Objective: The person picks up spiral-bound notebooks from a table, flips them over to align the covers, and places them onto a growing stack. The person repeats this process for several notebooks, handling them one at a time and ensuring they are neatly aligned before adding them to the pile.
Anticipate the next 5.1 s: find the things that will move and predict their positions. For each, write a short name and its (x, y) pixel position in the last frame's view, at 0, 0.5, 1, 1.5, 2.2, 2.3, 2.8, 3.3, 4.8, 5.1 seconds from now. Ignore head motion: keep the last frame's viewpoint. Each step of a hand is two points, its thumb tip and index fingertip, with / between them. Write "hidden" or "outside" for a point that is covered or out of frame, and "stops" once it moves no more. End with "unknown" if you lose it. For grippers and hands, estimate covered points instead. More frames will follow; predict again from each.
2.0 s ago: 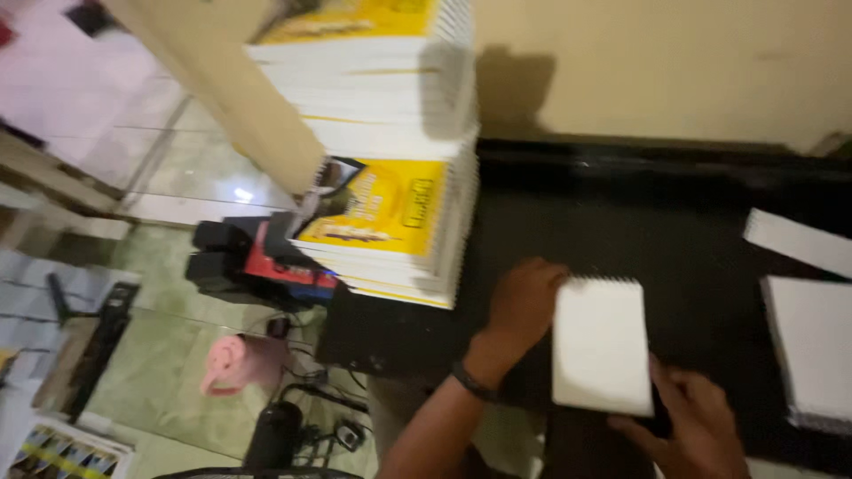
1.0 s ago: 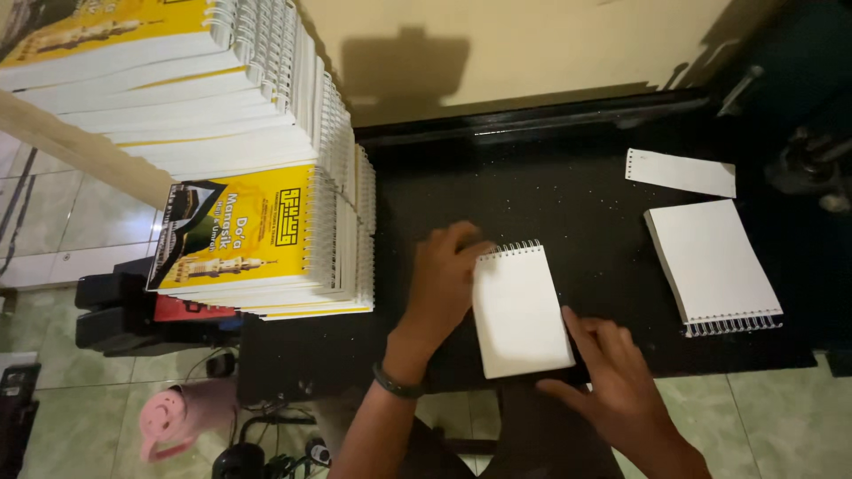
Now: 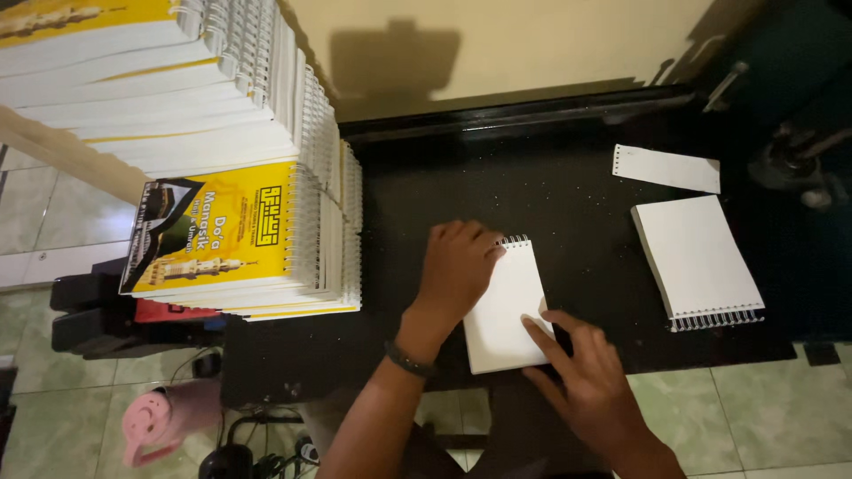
small white spiral-bound notebook: (507, 306) (507, 309) (501, 266) (492, 179) stops
left hand: (497, 249)/(501, 241) (472, 293)/(454, 258) (490, 329)/(459, 269) (485, 227)/(445, 172) (490, 223)/(446, 170) (489, 224)/(446, 171) (488, 227)/(453, 178) (487, 225)/(454, 180) (490, 227)/(450, 179) (491, 226)/(446, 174)
right hand: (528, 368)/(527, 321) (537, 383)/(561, 311) (524, 330)/(538, 267) (511, 232)/(529, 184) stops

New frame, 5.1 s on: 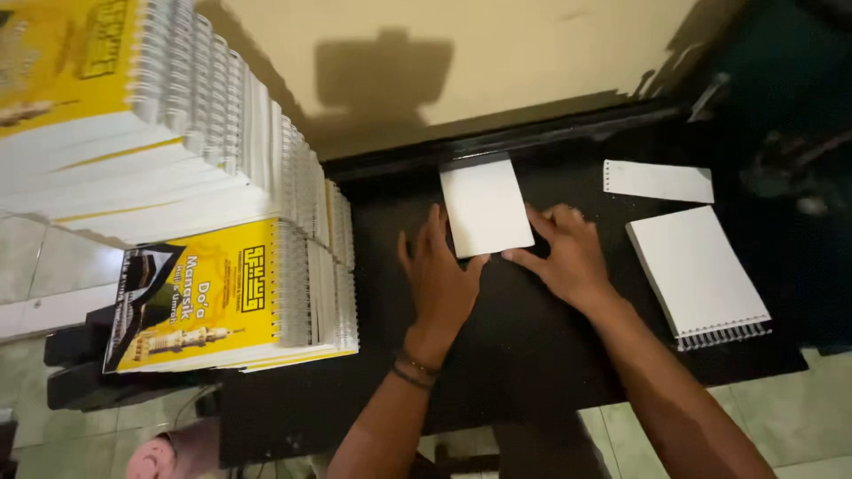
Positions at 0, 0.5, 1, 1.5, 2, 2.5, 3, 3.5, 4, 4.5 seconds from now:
small white spiral-bound notebook: (486, 205) (487, 206) (487, 228) (507, 251) (507, 252) (510, 255) (506, 255) (509, 257) (510, 265) (501, 253)
left hand: (486, 254)/(436, 206) (486, 256)/(439, 208) (476, 239)/(445, 216) (469, 255)/(464, 237) (471, 255)/(471, 238) (475, 260)/(471, 242) (481, 266)/(474, 245) (475, 260)/(478, 244) (468, 256)/(473, 239) (466, 259)/(447, 234)
right hand: (508, 254)/(525, 208) (510, 254)/(527, 206) (511, 205)/(515, 197) (537, 235)/(527, 222) (530, 250)/(525, 229) (531, 255)/(529, 230) (531, 260)/(528, 225) (530, 260)/(528, 234) (527, 264)/(524, 229) (524, 213)/(535, 193)

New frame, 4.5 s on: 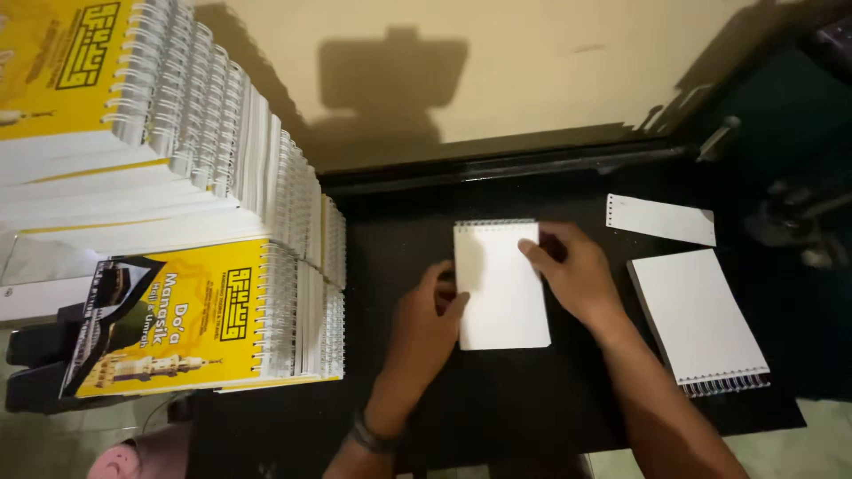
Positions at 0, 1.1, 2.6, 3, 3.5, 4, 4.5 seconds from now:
small white spiral-bound notebook: (501, 285) (487, 284) (502, 322) (505, 325) (503, 335) (500, 332) (499, 286)
left hand: (465, 289)/(446, 260) (475, 264)/(460, 235) (467, 270)/(465, 265) (477, 267)/(468, 248) (477, 269)/(472, 253) (456, 304)/(437, 269) (478, 348)/(454, 300)
right hand: (527, 245)/(539, 224) (495, 252)/(507, 221) (522, 248)/(522, 257) (516, 265)/(513, 262) (506, 274)/(503, 266) (540, 265)/(539, 250) (519, 349)/(541, 297)

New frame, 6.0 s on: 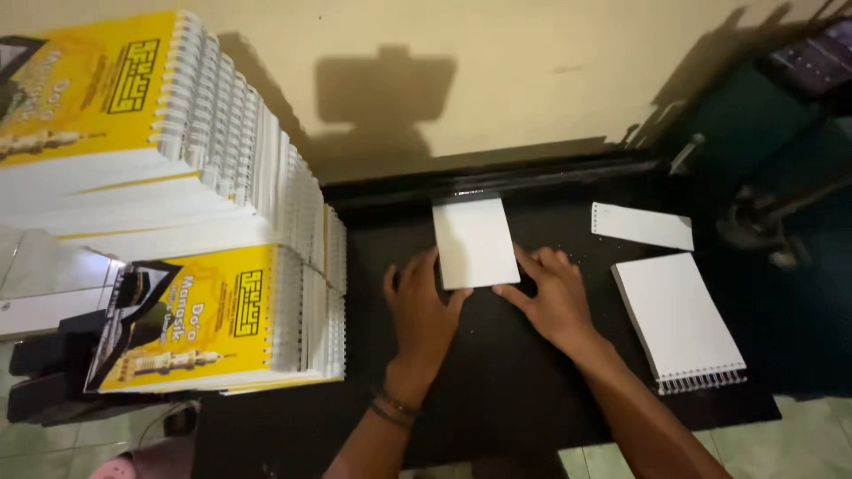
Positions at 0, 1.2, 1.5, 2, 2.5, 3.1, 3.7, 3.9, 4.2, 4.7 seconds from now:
small white spiral-bound notebook: (475, 241) (485, 305) (485, 304) (484, 306) (481, 305) (490, 321) (498, 310) (497, 309) (497, 299) (495, 310)
left hand: (469, 290)/(434, 247) (452, 309)/(446, 286) (448, 307)/(447, 285) (444, 305)/(447, 289) (440, 302)/(443, 282) (433, 304)/(428, 279) (85, 302)/(83, 288) (150, 225)/(129, 193) (179, 231)/(175, 190) (185, 214)/(192, 197)
right hand: (499, 289)/(513, 247) (522, 286)/(520, 261) (521, 289)/(519, 270) (520, 294)/(522, 277) (516, 293)/(517, 272) (500, 275)/(499, 253) (492, 273)/(500, 254) (492, 270)/(508, 253) (494, 267)/(504, 252) (488, 268)/(490, 255)

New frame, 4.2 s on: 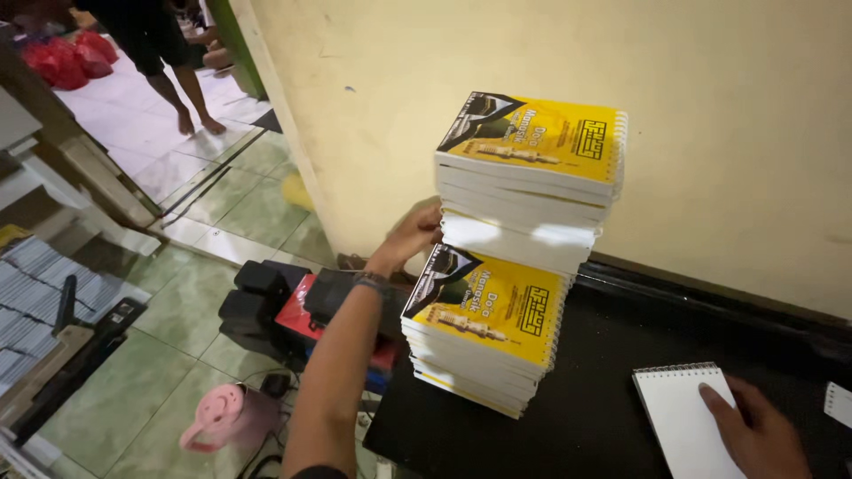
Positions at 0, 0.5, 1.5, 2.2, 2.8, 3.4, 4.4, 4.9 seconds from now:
small white spiral-bound notebook: (695, 426) (699, 434) (726, 444) (799, 411) (811, 387) (806, 384) (764, 422) (754, 426)
left hand: (446, 236)/(459, 208) (444, 226)/(451, 216) (588, 478)/(597, 468) (774, 461)/(752, 383) (793, 437)/(764, 365) (805, 422)/(752, 363) (765, 397)/(763, 377) (757, 408)/(751, 386)
right hand: (708, 391)/(716, 382) (708, 388)/(706, 377) (774, 411)/(781, 416) (808, 477)/(848, 440) (823, 445)/outside (823, 447)/(835, 421) (806, 416)/(803, 395) (806, 422)/(804, 411)

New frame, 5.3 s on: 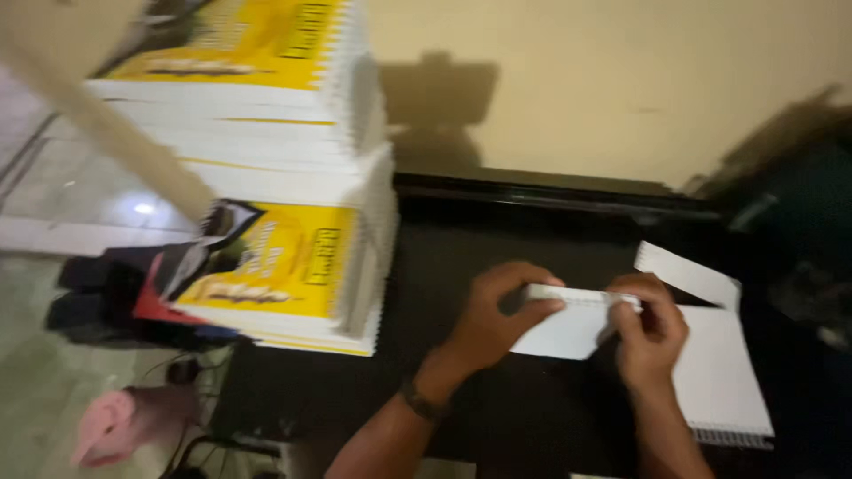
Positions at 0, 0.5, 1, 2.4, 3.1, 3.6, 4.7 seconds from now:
small white spiral-bound notebook: (567, 318) (563, 313) (560, 289) (597, 256) (579, 296) (582, 309) (558, 285)
left hand: (559, 304)/(556, 287) (557, 298)/(556, 278) (529, 286)/(518, 254) (588, 301)/(566, 247) (549, 273)/(527, 255) (573, 298)/(565, 268) (563, 288)/(517, 225)
right hand: (617, 299)/(613, 294) (594, 303)/(604, 268) (572, 279)/(596, 262) (651, 263)/(663, 245) (613, 264)/(625, 267) (633, 295)/(639, 264) (575, 299)/(569, 280)

